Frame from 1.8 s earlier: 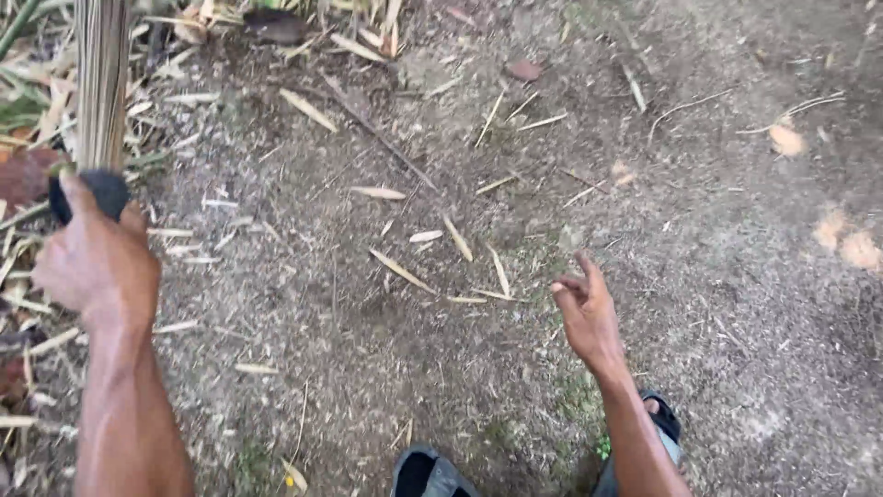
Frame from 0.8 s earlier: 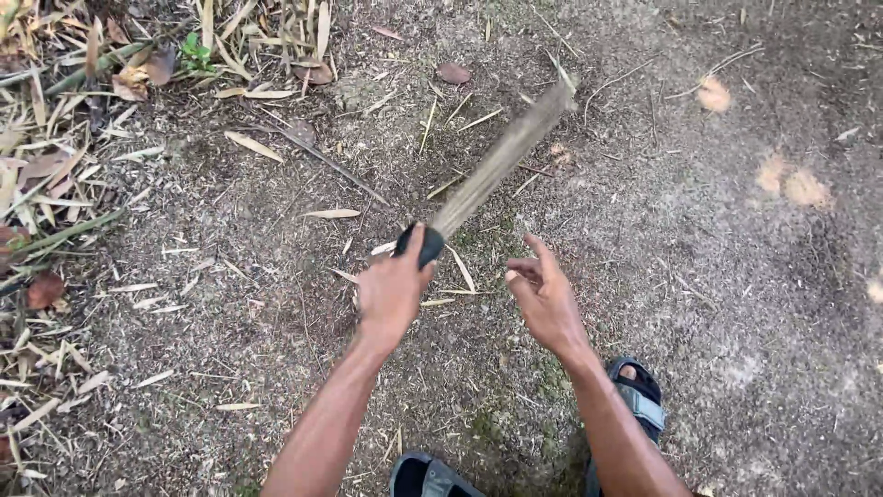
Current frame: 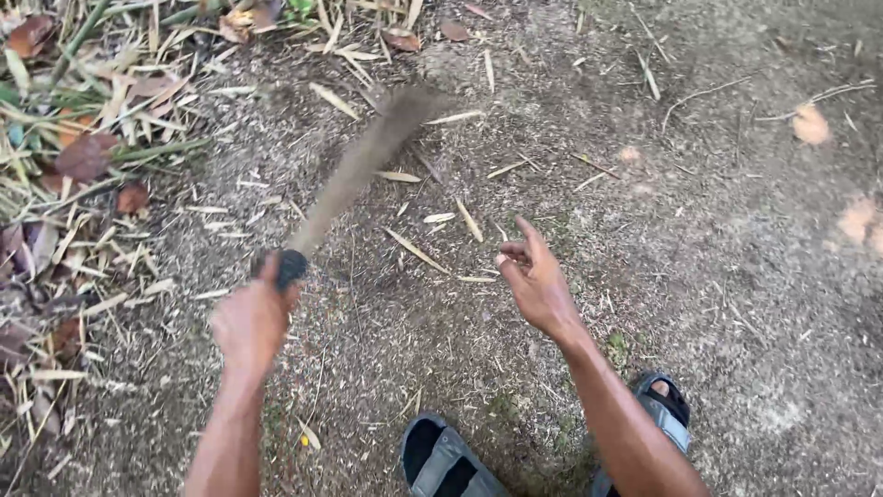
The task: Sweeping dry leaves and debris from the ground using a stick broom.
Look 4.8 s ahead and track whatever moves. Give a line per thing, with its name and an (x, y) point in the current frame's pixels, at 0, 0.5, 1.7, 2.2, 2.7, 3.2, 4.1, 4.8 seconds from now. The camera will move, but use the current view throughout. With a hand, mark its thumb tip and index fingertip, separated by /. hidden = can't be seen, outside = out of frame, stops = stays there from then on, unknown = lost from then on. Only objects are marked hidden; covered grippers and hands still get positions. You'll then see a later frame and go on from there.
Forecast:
stick broom with black grip: (338, 193) (337, 201) (321, 344) (343, 243) (428, 269) (395, 269) (397, 223) (473, 188)
left hand: (295, 286)/(267, 256) (310, 323)/(276, 284) (246, 456)/(241, 420) (319, 389)/(285, 353) (397, 398)/(371, 345) (375, 425)/(344, 359) (361, 320)/(355, 282) (434, 275)/(426, 245)
right hand: (502, 260)/(520, 215) (514, 272)/(533, 229) (568, 221)/(604, 194) (493, 256)/(524, 217) (405, 296)/(433, 268) (371, 314)/(396, 278) (554, 251)/(604, 214) (528, 273)/(563, 238)

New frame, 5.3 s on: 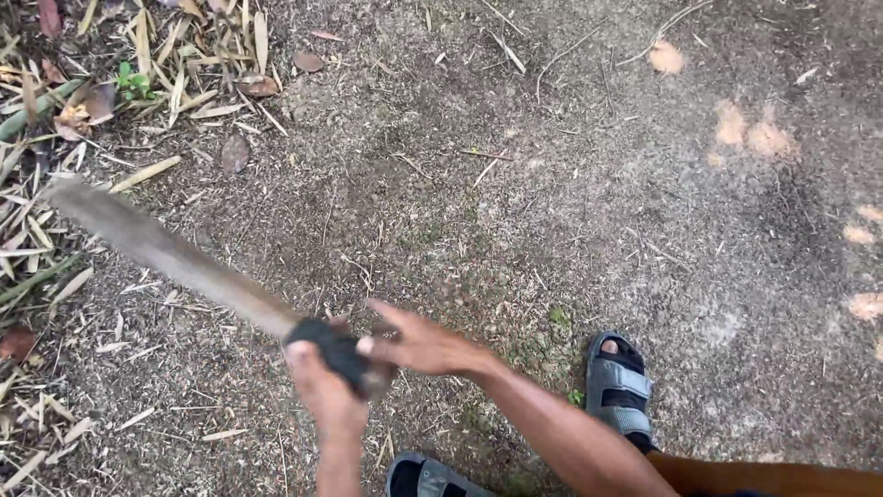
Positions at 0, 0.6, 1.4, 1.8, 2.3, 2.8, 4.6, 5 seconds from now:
stick broom with black grip: (214, 283) (502, 159) (351, 112) outside (333, 44) (270, 36) (630, 183) outside
left hand: (297, 347)/(293, 330) (339, 344)/(327, 316) (350, 312)/(299, 268) (362, 294)/(316, 252) (371, 296)/(316, 258) (343, 315)/(280, 288) unknown
right hand: (370, 343)/(376, 290) (479, 245)/(500, 223) (422, 185)/(416, 135) (464, 34)/(484, 23) (426, 126)/(416, 60) (353, 108)/(343, 61) (730, 245)/(705, 211) (865, 185)/(882, 151)

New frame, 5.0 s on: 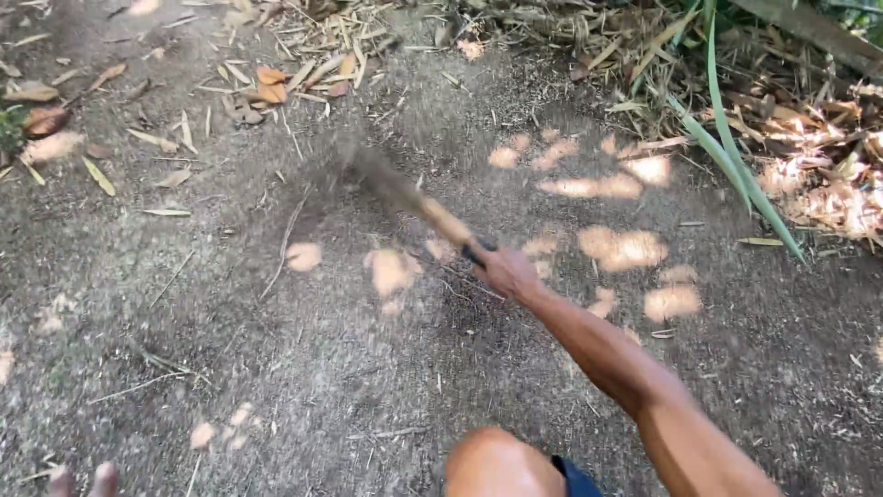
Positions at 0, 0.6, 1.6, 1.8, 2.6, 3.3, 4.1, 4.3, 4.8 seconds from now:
stick broom with black grip: (421, 204) (446, 204) (514, 135) (453, 151) (237, 183) (113, 198) (154, 162) (85, 201) (208, 149)
right hand: (471, 270)/(460, 241) (507, 254)/(495, 232) (510, 211)/(519, 198) (503, 212)/(526, 191) (315, 210)/(306, 195) (220, 226)/(206, 204) (220, 223)/(226, 194) (168, 223)/(163, 203) (263, 206)/(270, 177)

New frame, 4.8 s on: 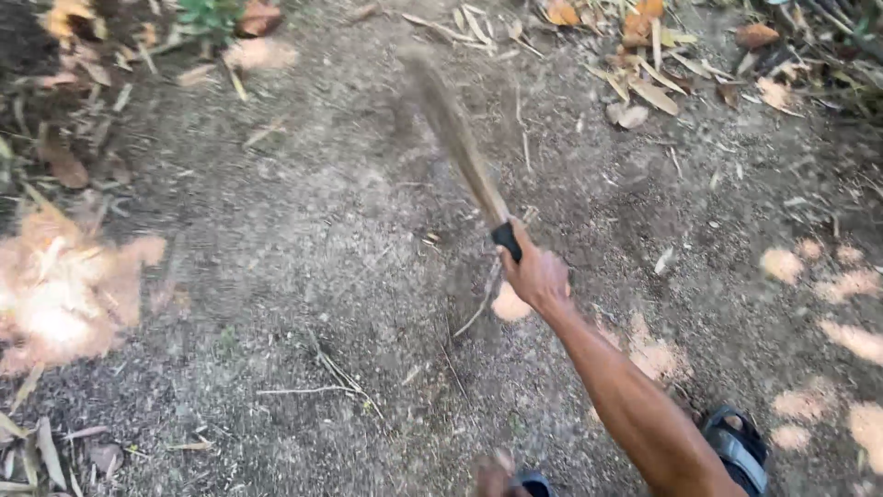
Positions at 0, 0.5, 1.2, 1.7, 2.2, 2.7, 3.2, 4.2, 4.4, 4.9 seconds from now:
stick broom with black grip: (465, 159) (738, 163) (861, 266) (639, 158) outside (529, 321) (778, 225) (734, 149) (657, 157) outside
left hand: (483, 441)/(439, 428) (384, 351)/(310, 345) (500, 344)/(448, 308) (540, 341)/(506, 294) (532, 346)/(496, 300) (570, 352)/(540, 313) (510, 351)/(459, 316) (554, 371)/(551, 340) (571, 337)/(590, 304) (548, 303)/(557, 265)
right hand: (505, 251)/(520, 216) (712, 243)/(736, 237) (839, 347)/(868, 341) (699, 228)/(704, 210) outside (649, 389)/(638, 349) (822, 343)/(844, 315) (816, 252)/(828, 214) (748, 214)/(747, 173) outside

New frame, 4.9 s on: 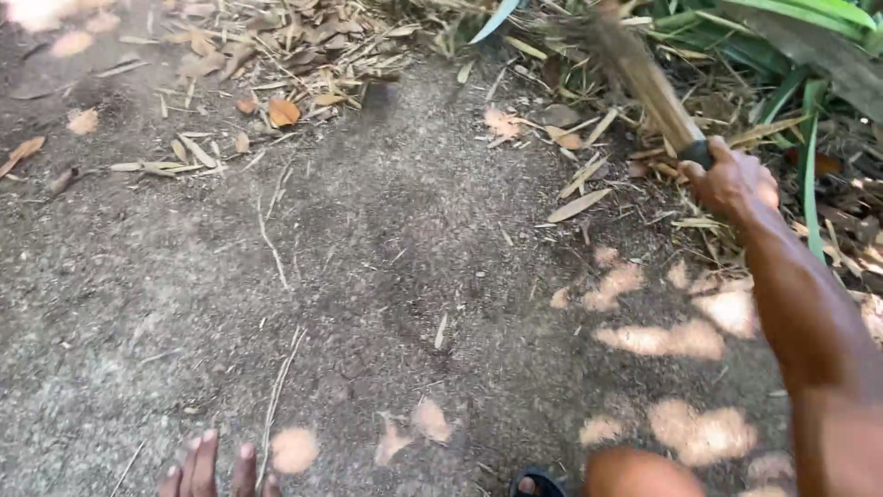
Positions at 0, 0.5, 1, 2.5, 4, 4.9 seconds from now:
stick broom with black grip: (657, 94) (526, 210) (745, 162) hidden (334, 109) (531, 119)
left hand: (263, 473)/(238, 444) (408, 357)/(399, 313) (389, 366)/(373, 319) (269, 339)/(203, 301) (254, 311)/(190, 273) (258, 338)/(202, 301)
right hand: (674, 164)/(700, 148) (610, 289)/(610, 259) (774, 254)/(799, 245) unknown

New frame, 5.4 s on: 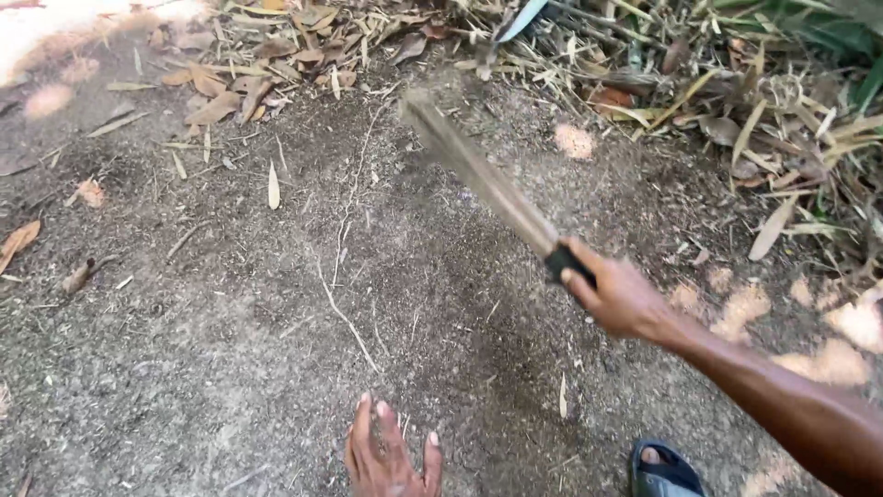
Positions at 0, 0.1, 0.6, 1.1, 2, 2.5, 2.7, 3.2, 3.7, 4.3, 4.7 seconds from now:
stick broom with black grip: (497, 193) (474, 198) (606, 57) (629, 106) (356, 345) (182, 457) outside outside outside outside outside
left hand: (430, 437)/(381, 407) (432, 431)/(383, 401) (446, 395)/(411, 363) (479, 367)/(438, 331) outside outside outside outside outside outside outside
right hand: (569, 268)/(565, 240) (557, 270)/(547, 240) (637, 87)/(627, 75) (665, 166)/(681, 157) (464, 378)/(447, 330) (343, 483)/(313, 420) outside outside outside outside outside

